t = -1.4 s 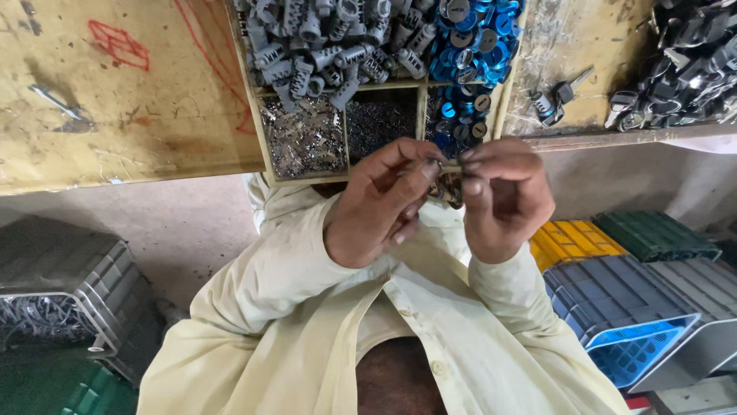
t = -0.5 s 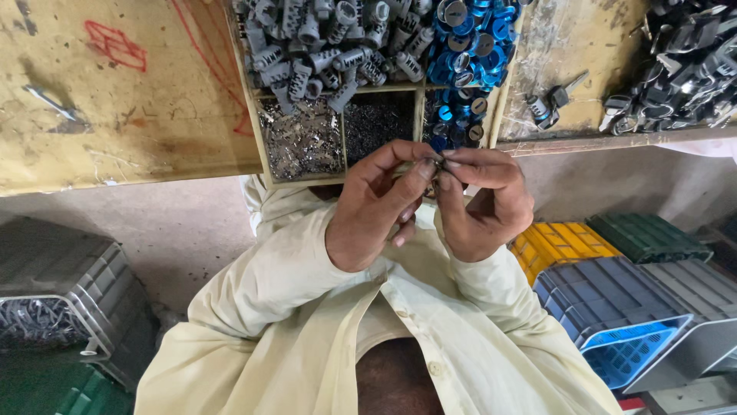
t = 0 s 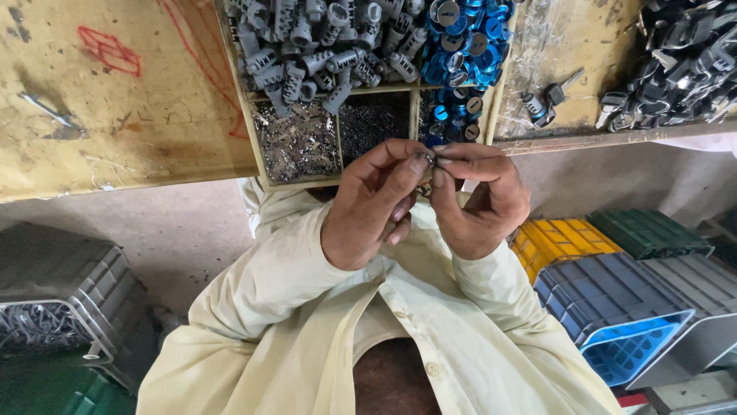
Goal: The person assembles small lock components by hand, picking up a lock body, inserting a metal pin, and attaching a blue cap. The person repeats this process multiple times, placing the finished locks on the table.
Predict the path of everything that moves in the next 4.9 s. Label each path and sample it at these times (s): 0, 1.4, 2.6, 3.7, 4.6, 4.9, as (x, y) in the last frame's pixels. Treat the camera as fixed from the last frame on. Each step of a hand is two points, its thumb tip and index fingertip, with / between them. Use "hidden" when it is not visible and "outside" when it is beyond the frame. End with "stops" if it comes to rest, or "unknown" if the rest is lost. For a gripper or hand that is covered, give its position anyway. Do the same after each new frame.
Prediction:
grey lock body: hidden hidden (432, 167) (430, 212) (429, 189) (434, 204)
blue lock cap: hidden hidden hidden hidden (485, 131) (441, 209)
small metal pin piece: (430, 158) (439, 174) (396, 172) hidden hidden hidden
left hand: (415, 166)/(428, 162) (435, 179)/(429, 167) (375, 183)/(376, 172) (415, 221)/(419, 196) (421, 210)/(435, 170) (429, 220)/(438, 180)
right hand: (440, 169)/(453, 168) (441, 176)/(460, 170) (433, 171)/(458, 148) (419, 207)/(444, 192) (489, 137)/(499, 129) (455, 204)/(448, 195)

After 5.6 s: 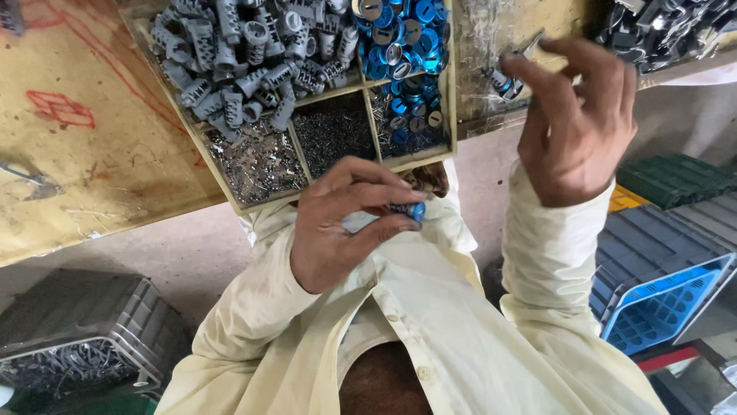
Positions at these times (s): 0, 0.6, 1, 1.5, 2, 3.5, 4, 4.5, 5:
black keys on ring with blue-capped lock: (510, 73) (404, 158) (351, 208) hidden hidden hidden hidden hidden hidden
grey lock body: (400, 210) (382, 194) hidden hidden hidden hidden hidden hidden hidden
blue lock cap: (418, 212) (396, 195) (355, 231) hidden hidden hidden hidden hidden hidden
left hand: (406, 225)/(413, 196) (380, 206)/(390, 182) (345, 233)/(361, 220) (259, 220)/(249, 201) (246, 192)/(238, 183) (285, 217)/(278, 206) (302, 186)/(300, 176) (335, 196)/(345, 175) (329, 201)/(331, 181)
right hand: (544, 79)/(520, 67) (430, 184)/(455, 158) (373, 250)/(378, 226) (347, 128)/(361, 65) (330, 159)/(333, 147) (339, 186)/(344, 172) (364, 190)/(367, 172) (374, 184)/(370, 179) (364, 187)/(367, 175)

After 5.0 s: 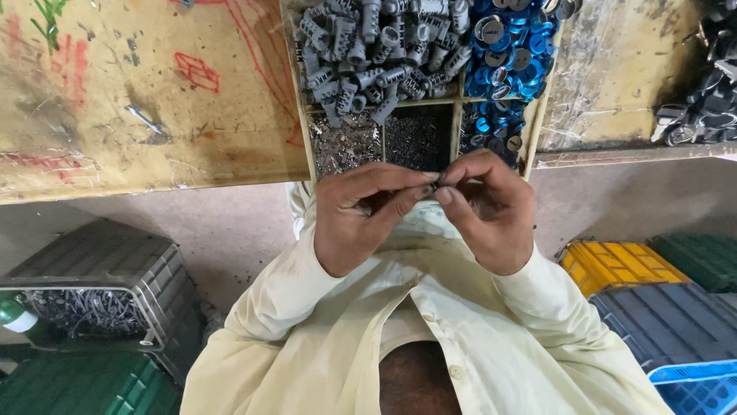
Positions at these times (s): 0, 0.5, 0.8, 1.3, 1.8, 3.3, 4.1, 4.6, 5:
grey lock body: hidden hidden hidden hidden hidden (448, 72) (442, 192) (430, 193) (419, 182)
small metal pin piece: (432, 188) (431, 190) (427, 183) (436, 190) (457, 195) (406, 187) (420, 187) (418, 192) hidden
left hand: (415, 195)/(423, 177) (417, 196)/(424, 183) (417, 198)/(421, 184) (430, 200)/(433, 186) (448, 197)/(450, 191) (395, 188)/(397, 178) (410, 193)/(408, 180) (412, 204)/(400, 190) (414, 199)/(395, 185)
right hand: (443, 192)/(450, 181) (473, 154)/(491, 147) (482, 159)/(488, 150) (480, 159)/(488, 155) (483, 180)/(498, 170) (462, 88)/(466, 74) (451, 194)/(463, 162) (440, 194)/(440, 177) (436, 188)/(438, 177)

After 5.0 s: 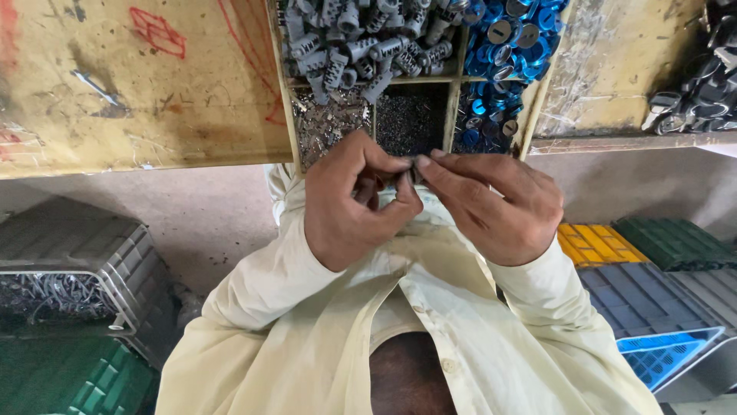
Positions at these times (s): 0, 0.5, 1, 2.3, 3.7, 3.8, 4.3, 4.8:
grey lock body: (415, 171) (424, 198) (454, 209) (444, 228) hidden hidden hidden (561, 128)
blue lock cap: hidden hidden (471, 185) (452, 230) hidden hidden hidden (555, 116)
black keys on ring: hidden hidden hidden hidden (503, 172) (504, 180) (485, 186) (559, 79)
left hand: (408, 188)/(389, 173) (422, 216)/(437, 188) (445, 222)/(460, 196) (458, 246)/(463, 211) (458, 204)/(472, 188) (459, 209)/(477, 197) (470, 214)/(483, 208) (331, 189)/(324, 172)
right hand: (432, 176)/(436, 166) (442, 200)/(461, 201) (492, 173)/(508, 172) (485, 232)/(447, 172) (493, 207)/(547, 198) (497, 219)/(549, 212) (490, 249)/(526, 211) (536, 131)/(554, 112)

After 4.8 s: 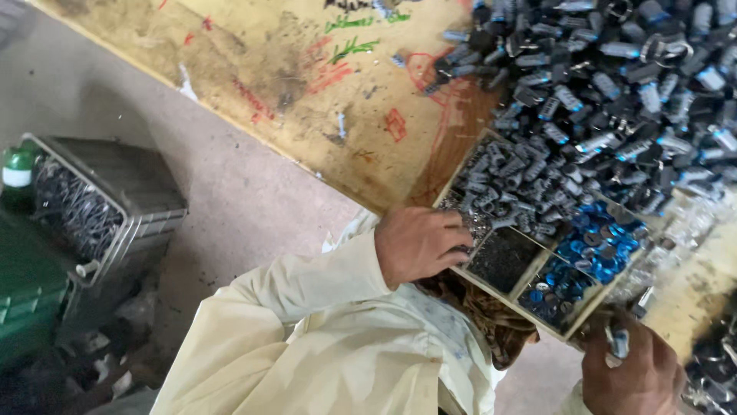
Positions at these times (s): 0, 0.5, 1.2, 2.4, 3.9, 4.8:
small metal pin piece: hidden hidden (500, 266) (530, 294) (527, 289) (546, 304)
left hand: (466, 260)/(466, 248) (453, 271)/(454, 254) (486, 258)/(494, 255) (517, 287)/(529, 284) (514, 292)/(519, 284) (529, 297)/(541, 306)
right hand: (609, 331)/(631, 326) (496, 283)/(501, 271) (500, 280)/(511, 273) (542, 308)/(545, 302) (568, 302)/(579, 300) (553, 312)/(566, 317)

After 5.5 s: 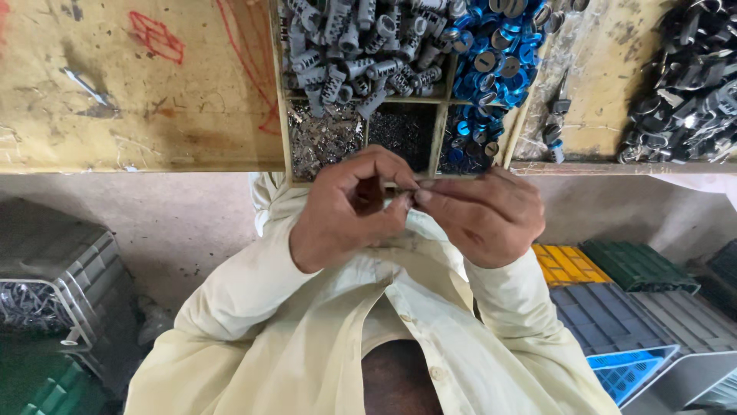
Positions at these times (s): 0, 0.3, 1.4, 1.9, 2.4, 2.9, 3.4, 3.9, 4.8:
grey lock body: hidden hidden (417, 196) (446, 212) (432, 194) (439, 194) (436, 185) (441, 253) (444, 210)
blue lock cap: hidden hidden hidden hidden hidden (489, 144) (452, 194) (449, 257) (459, 217)
small metal pin piece: (412, 194) (372, 197) (406, 194) hidden hidden hidden hidden hidden hidden
left hand: (406, 206)/(407, 189) (364, 207)/(373, 191) (404, 210)/(387, 193) (433, 222)/(443, 199) (420, 224)/(436, 195) (426, 214)/(445, 180) (426, 211)/(448, 179) (429, 277)/(449, 241) (447, 226)/(461, 199)
right hand: (421, 197)/(429, 195) (394, 207)/(401, 182) (425, 193)/(435, 185) (434, 201)/(461, 194) (491, 129)/(501, 132) (489, 150)/(503, 142) (457, 201)/(474, 188) (459, 260)/(464, 244) (568, 118)/(592, 112)

